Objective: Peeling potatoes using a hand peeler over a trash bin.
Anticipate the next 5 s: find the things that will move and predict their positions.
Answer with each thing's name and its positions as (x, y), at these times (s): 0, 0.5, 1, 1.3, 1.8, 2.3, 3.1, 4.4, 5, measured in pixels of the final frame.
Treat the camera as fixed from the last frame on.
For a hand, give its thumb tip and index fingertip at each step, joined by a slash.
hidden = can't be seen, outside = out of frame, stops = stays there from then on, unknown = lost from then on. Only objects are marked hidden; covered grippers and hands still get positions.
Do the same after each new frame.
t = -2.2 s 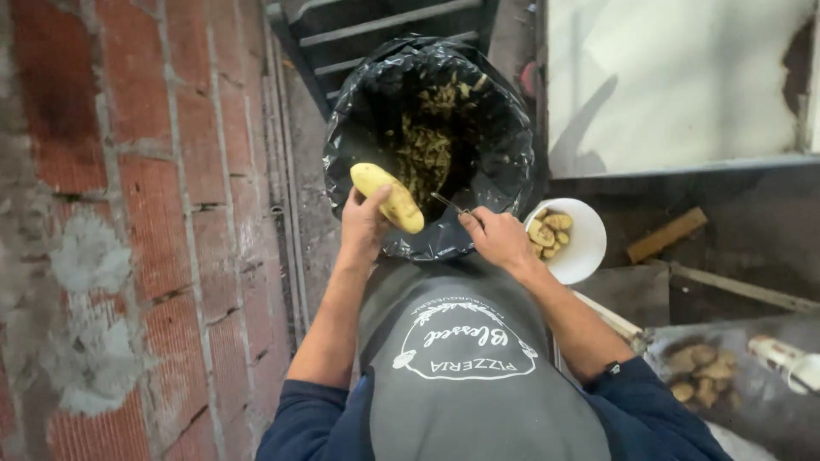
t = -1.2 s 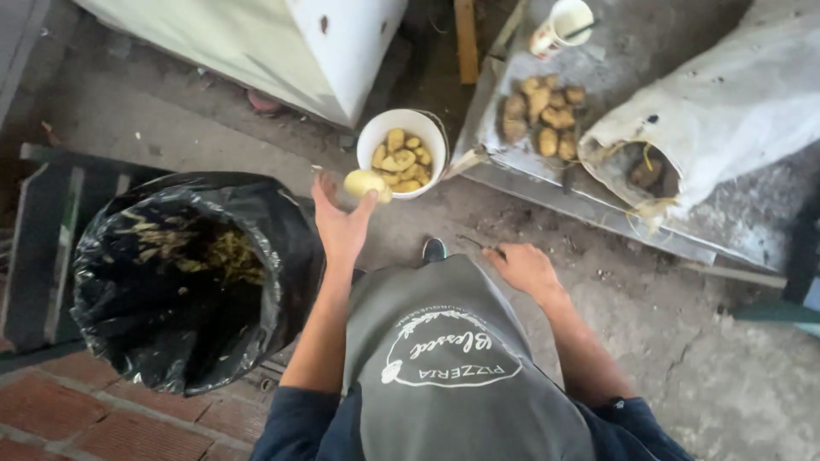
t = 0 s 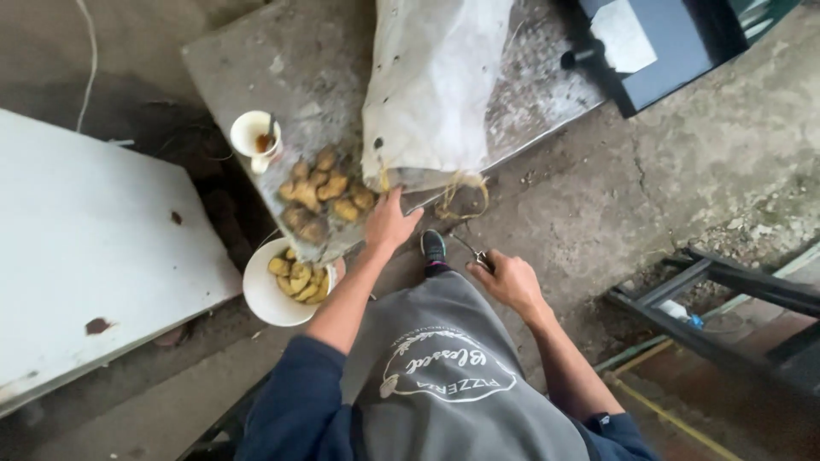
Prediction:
metal hand peeler: (475, 254) (501, 246) (498, 241) (503, 241) (497, 206) (485, 190) (454, 232) (208, 431) outside
large long potato: hidden hidden hidden hidden (445, 177) (457, 186) (426, 243) outside outside
left hand: (421, 210)/(399, 184) (416, 181)/(397, 166) (435, 177)/(415, 154) (441, 193)/(424, 167) (450, 227)/(442, 199) (454, 235)/(461, 208) (413, 273)/(400, 217) outside outside
right hand: (470, 267)/(489, 267) (495, 256)/(514, 258) (494, 252)/(510, 253) (498, 251)/(517, 254) (487, 208)/(497, 212) (467, 187)/(474, 201) (447, 254)/(450, 252) (222, 452)/(194, 443) outside

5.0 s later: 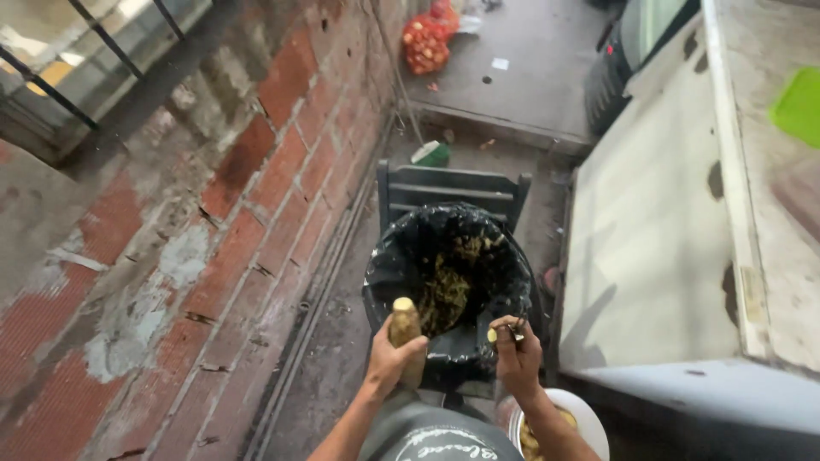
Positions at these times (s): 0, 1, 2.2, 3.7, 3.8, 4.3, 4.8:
metal hand peeler: (516, 332) hidden (426, 269) (409, 249) (412, 250) (413, 243) (424, 241)
large long potato: (407, 341) (444, 252) (401, 259) (395, 264) (393, 266) (395, 259) (395, 267)
left hand: (427, 340)/(413, 311) (409, 251)/(399, 241) (391, 239)/(411, 246) (389, 247)/(404, 254) (384, 248)/(401, 256) (389, 240)/(405, 248) (391, 249)/(406, 247)
right hand: (502, 326)/(495, 325) (461, 251)/(448, 254) (430, 262)/(422, 262) (412, 254)/(416, 251) (413, 253)/(419, 256) (413, 247)/(420, 244) (428, 243)/(435, 251)

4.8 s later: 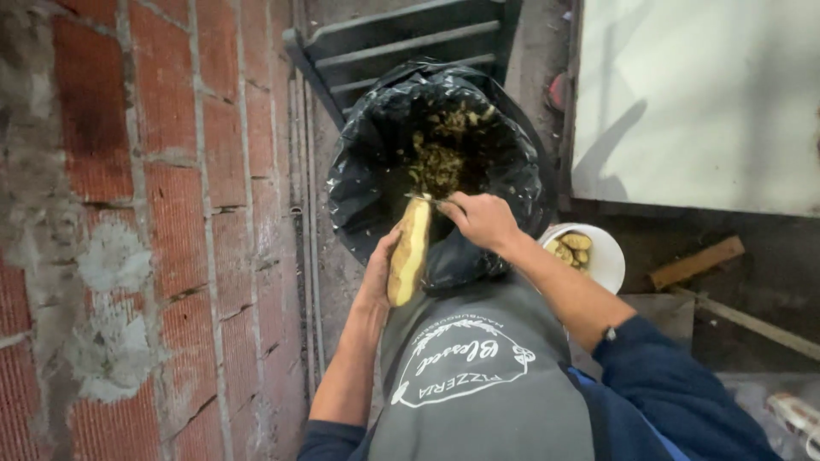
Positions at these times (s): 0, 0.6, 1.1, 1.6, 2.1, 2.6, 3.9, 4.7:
metal hand peeler: (436, 201) (449, 202) (455, 209) (416, 252) (435, 233) (415, 250) (446, 201) (413, 243)
large long potato: (409, 251) (413, 254) (398, 246) (396, 236) (393, 237) (393, 235) (405, 242) (396, 242)
left hand: (397, 231)/(414, 214) (405, 230)/(419, 213) (378, 217)/(413, 226) (372, 211)/(398, 216) (366, 212)/(396, 221) (368, 212)/(394, 214) (382, 227)/(423, 231) (370, 222)/(400, 214)
right hand: (443, 207)/(454, 209) (453, 206)/(471, 209) (460, 213)/(467, 220) (420, 261)/(426, 250) (438, 240)/(450, 237) (418, 260)/(425, 248) (453, 205)/(467, 211) (419, 252)/(429, 246)

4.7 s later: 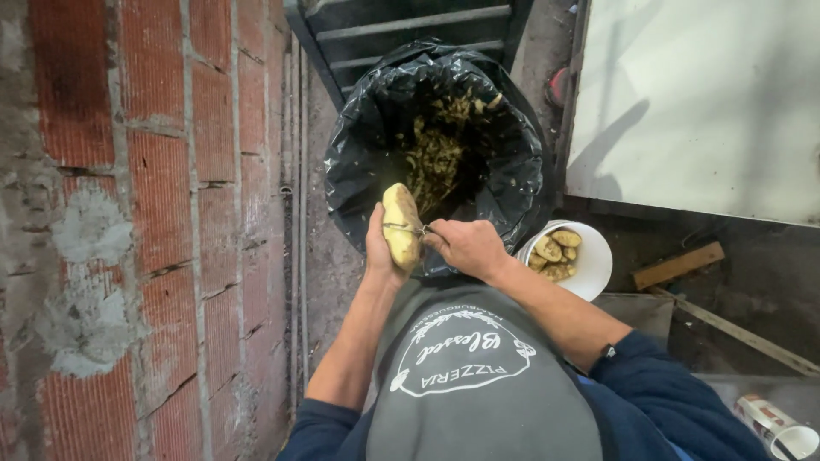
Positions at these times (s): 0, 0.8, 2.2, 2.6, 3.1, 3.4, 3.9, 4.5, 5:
metal hand peeler: (419, 229) (453, 189) (429, 228) (443, 204) (429, 239) (446, 201) (439, 225) (424, 212) (446, 209)
large long potato: (401, 227) (420, 233) (406, 230) (412, 238) (405, 224) (414, 234) (413, 233) (403, 239) (403, 227)
left hand: (376, 205)/(407, 199) (397, 209)/(435, 212) (380, 207)/(413, 203) (384, 212)/(421, 212) (376, 202)/(412, 200) (388, 210)/(424, 212) (388, 211)/(430, 217) (379, 218)/(415, 219) (378, 206)/(421, 208)
right hand: (425, 239)/(435, 233) (461, 193)/(466, 199) (434, 237)/(446, 234) (449, 211)/(464, 214) (435, 251)/(441, 239) (446, 210)/(464, 209) (442, 234)/(450, 228) (428, 213)/(441, 211) (448, 216)/(452, 213)

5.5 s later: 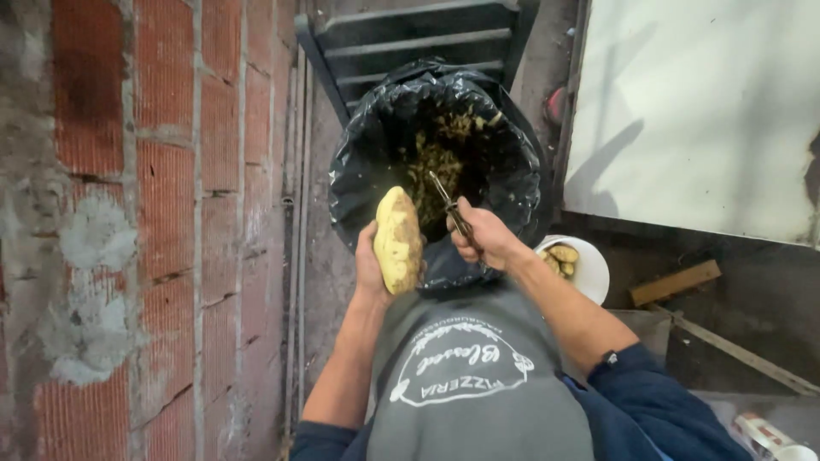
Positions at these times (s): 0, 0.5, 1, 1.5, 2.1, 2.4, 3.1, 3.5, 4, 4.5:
metal hand peeler: (450, 206) (429, 243) (428, 239) (442, 199) (429, 248) (431, 243) (436, 226) (451, 194) (459, 194) (432, 248)
large long potato: (398, 239) (401, 242) (402, 243) (410, 253) stops
left hand: (374, 223)/(416, 232) (375, 218)/(416, 225) (377, 223)/(416, 226) (386, 235)/(424, 234) (380, 221)/(417, 223) stops
right hand: (463, 199)/(452, 229) (436, 251)/(440, 243) (432, 248)/(439, 239) (447, 202)/(459, 208) (437, 255)/(438, 244) (438, 251)/(442, 241) (442, 235)/(447, 230) (460, 200)/(471, 205) (461, 201)/(476, 207) (438, 258)/(440, 245)

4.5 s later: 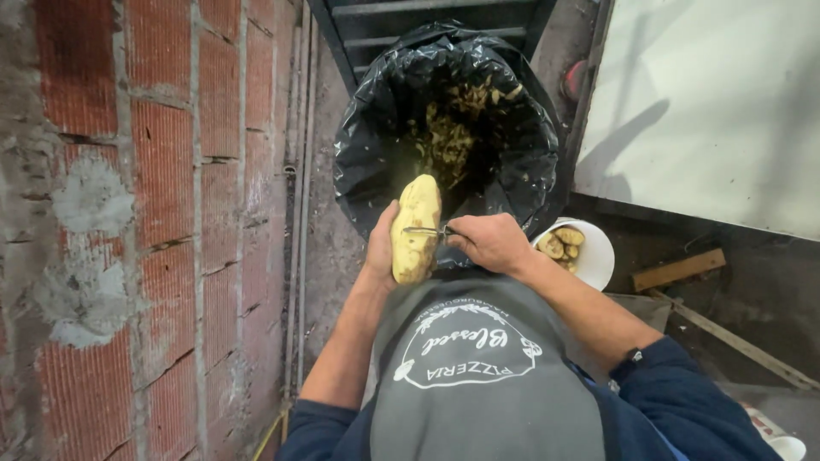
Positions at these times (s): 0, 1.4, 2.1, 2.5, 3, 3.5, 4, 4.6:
metal hand peeler: (442, 230) (456, 217) (455, 232) (454, 199) (441, 235) (468, 194) (446, 195) (456, 194)
large long potato: (415, 229) (409, 201) (407, 203) (405, 210) (407, 208) (420, 214) stops
left hand: (394, 202)/(433, 214) (380, 195)/(411, 187) (383, 189)/(417, 183) (380, 193)/(413, 188) (379, 190)/(409, 182) (398, 194)/(432, 193) (396, 196)/(429, 196) (398, 199)/(432, 201)
right hand: (448, 241)/(451, 228) (460, 225)/(466, 223) (460, 240)/(462, 237) (457, 207)/(474, 213) (443, 247)/(453, 242) (475, 199)/(476, 202) (453, 202)/(465, 201) (458, 202)/(471, 203)

